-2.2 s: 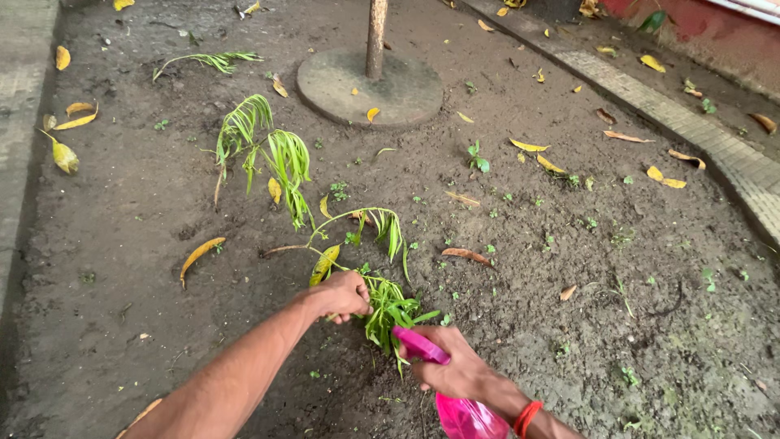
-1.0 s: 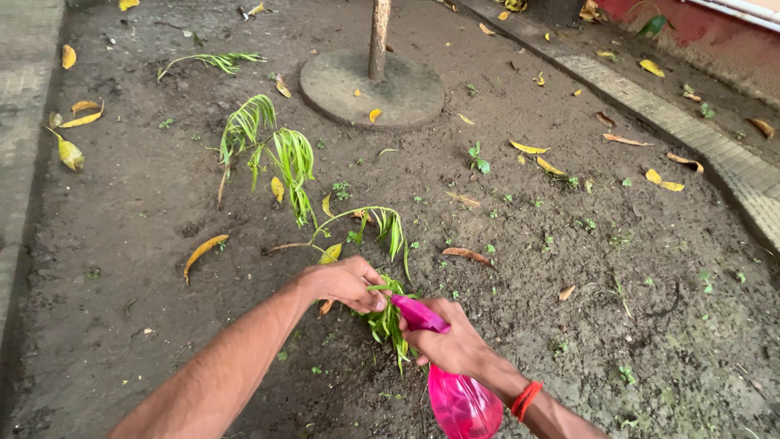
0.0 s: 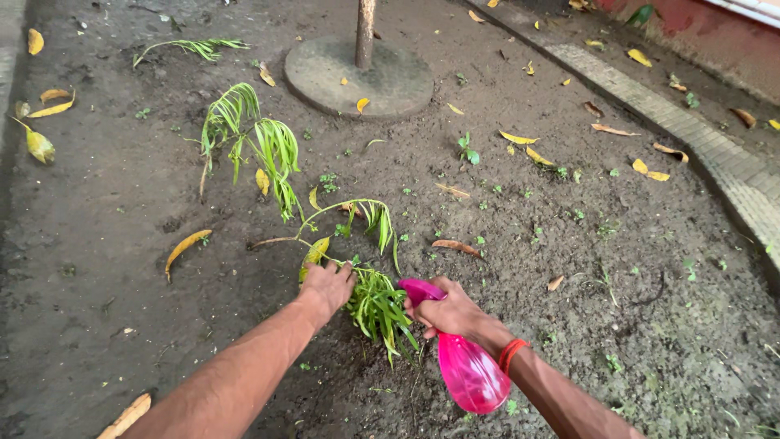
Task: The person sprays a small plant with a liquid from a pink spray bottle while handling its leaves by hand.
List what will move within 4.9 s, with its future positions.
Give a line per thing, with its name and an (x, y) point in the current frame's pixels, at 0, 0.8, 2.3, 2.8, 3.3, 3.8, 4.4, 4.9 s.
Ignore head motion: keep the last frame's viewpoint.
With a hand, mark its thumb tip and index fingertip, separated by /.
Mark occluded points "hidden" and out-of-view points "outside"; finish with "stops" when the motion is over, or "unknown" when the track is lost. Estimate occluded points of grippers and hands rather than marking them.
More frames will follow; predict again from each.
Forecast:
pink spray bottle: (463, 355) (461, 358) (459, 354) (456, 339) (450, 337) (454, 344) stops
left hand: (329, 298)/(350, 273) (335, 294)/(357, 262) (340, 281)/(356, 258) (317, 273)/(336, 239) (318, 270)/(330, 250) (317, 278)/(328, 260) (324, 285)/(341, 264) (334, 293)/(351, 269)
right hand: (416, 312)/(411, 306) (421, 313)/(410, 299) (422, 312)/(415, 297) (428, 293)/(418, 282) (426, 289)/(418, 280) (419, 292)/(419, 281) (425, 289)/(423, 278) (425, 307)/(413, 290)

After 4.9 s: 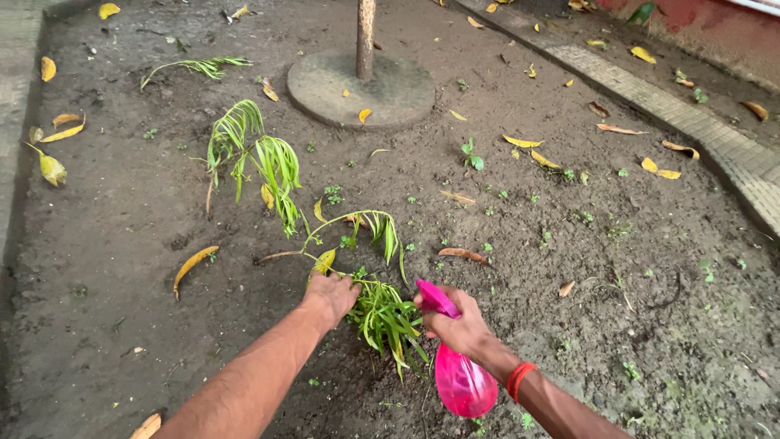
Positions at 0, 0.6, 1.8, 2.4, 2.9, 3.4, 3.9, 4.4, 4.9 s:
pink spray bottle: (459, 361) (462, 379) (463, 397) (461, 395) (458, 394) (464, 403) (468, 406) (468, 407) (472, 399)
small forked plant with bushy green leaves: (379, 309) (387, 313) (385, 322) stops
left hand: (339, 307)/(356, 282) (387, 360)/(395, 277) (381, 326)/(386, 310) (385, 313)/(390, 307) (392, 309)/(387, 293) (394, 319)/(394, 299) (375, 354)/(389, 283) (374, 333)/(380, 285) (365, 328)/(384, 306)
right hand: (430, 319)/(418, 302) (426, 342)/(411, 319) (419, 360)/(409, 350) (416, 354)/(408, 349) (419, 359)/(402, 338) (422, 363)/(409, 348) (420, 359)/(407, 352) (422, 359)/(413, 358) (424, 353)/(415, 336)

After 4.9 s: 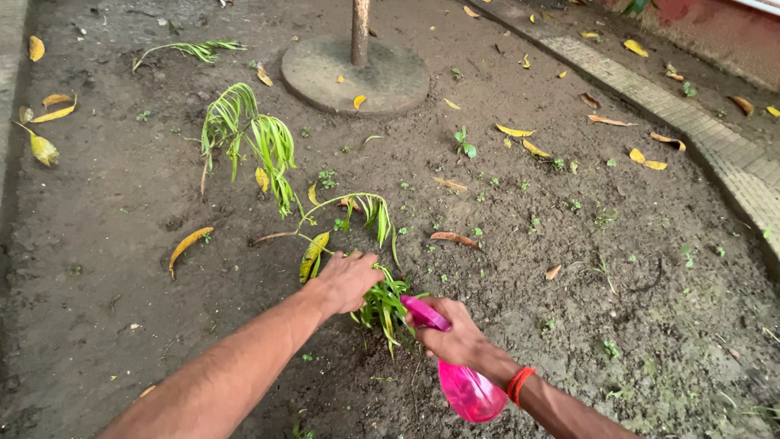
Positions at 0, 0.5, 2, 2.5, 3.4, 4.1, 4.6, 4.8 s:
pink spray bottle: (461, 370) (459, 378) (443, 392) (437, 386) (463, 367) (461, 365) (458, 364) (455, 357)
left hand: (359, 305)/(378, 284) (369, 299)/(379, 286) (357, 300)/(355, 267) (357, 311)/(362, 281) (349, 274)/(363, 258) (373, 279)/(371, 254) (354, 284)/(373, 265) (354, 281)/(376, 261)
right hand: (415, 326)/(407, 312) (419, 342)/(407, 331) (407, 365)/(395, 352) (405, 358)/(393, 343) (422, 320)/(412, 322) (416, 320)/(408, 315) (417, 317)/(409, 314) (418, 315)/(410, 308)

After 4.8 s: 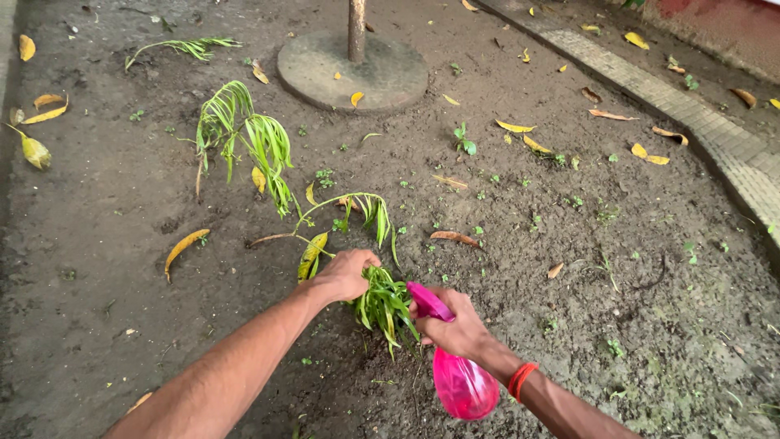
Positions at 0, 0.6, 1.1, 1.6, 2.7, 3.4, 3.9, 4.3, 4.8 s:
pink spray bottle: (457, 362) (457, 341) (456, 320) (447, 306) (430, 292) (430, 294) (435, 295) (446, 300) (450, 306)
small forked plant with bushy green leaves: (380, 294) (376, 292) (360, 281) stops
left hand: (353, 284)/(375, 263) (348, 279)/(359, 258) (336, 256)/(328, 234) (345, 245)/(337, 218) (354, 229)/(328, 201) (352, 234)/(340, 209) (353, 238)/(336, 207) (353, 240)/(337, 209) (346, 233)/(332, 206)
right hand: (419, 319)/(410, 312) (435, 292)/(424, 286) (425, 272)/(421, 271) (415, 257)/(415, 254) (403, 250)/(397, 253) (399, 260)/(394, 263) (405, 258)/(398, 260) (419, 257)/(413, 254) (420, 264)/(414, 263)

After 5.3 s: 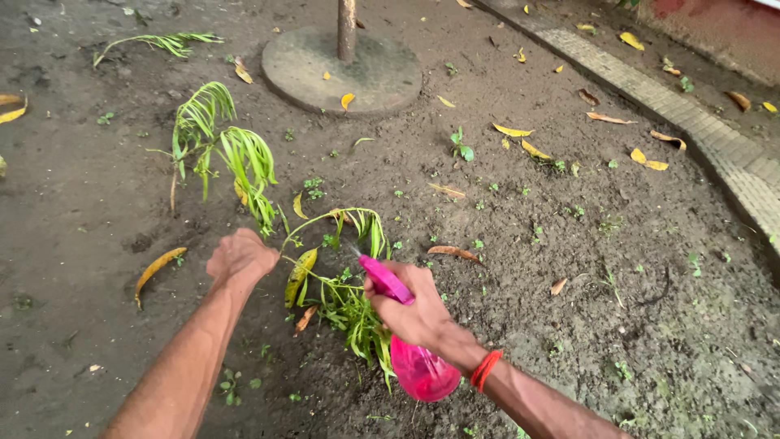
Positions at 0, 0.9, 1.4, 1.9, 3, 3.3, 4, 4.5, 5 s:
pink spray bottle: (416, 344) (372, 365) (368, 364) (365, 372) (355, 335) (342, 331) (352, 335) (354, 335) (347, 343)
left hand: (271, 256)/(260, 246) (279, 221)/(266, 205) (255, 230)/(255, 205) (248, 234)/(242, 192) (265, 216)/(244, 164) (268, 207)/(241, 160) (262, 184)/(258, 178) (240, 173)/(253, 175) (224, 168)/(254, 172)
right hand: (376, 294)/(368, 294) (327, 319)/(317, 311) (313, 315)/(308, 311) (309, 317)/(306, 316) (316, 277)/(313, 276) (313, 286)/(305, 281) (315, 283)/(314, 282) (315, 280)/(306, 277) (307, 290)/(302, 287)

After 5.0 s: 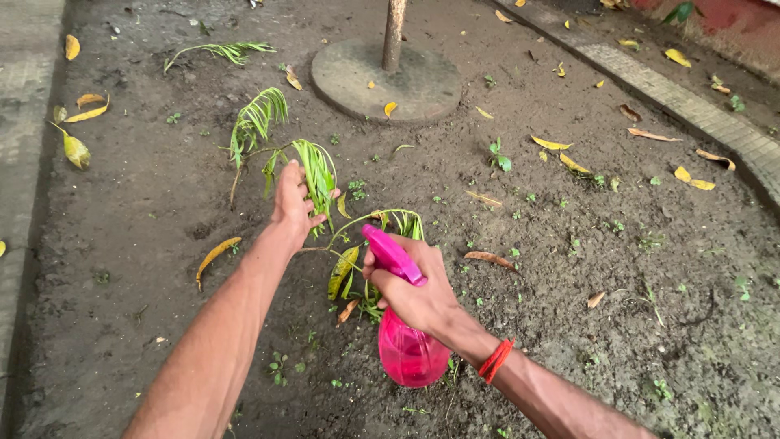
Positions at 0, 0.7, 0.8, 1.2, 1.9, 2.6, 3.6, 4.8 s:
pink spray bottle: (408, 322) (401, 325) (402, 323) (392, 313) (392, 307) (385, 299) (393, 333) (396, 335)
left hand: (295, 165)/(317, 170) (329, 184)/(321, 181) (331, 185)/(318, 182) (327, 194)/(313, 182) (313, 160)/(304, 149) (290, 136)/(317, 148) (291, 182)/(293, 184) (307, 204)/(311, 180)
right hand: (375, 273)/(370, 270) (365, 278)/(361, 272) (363, 275)/(363, 270) (359, 271)/(349, 258) (367, 265)/(356, 252) (362, 251)/(353, 240) (362, 286)/(350, 278) (354, 282)/(351, 281)

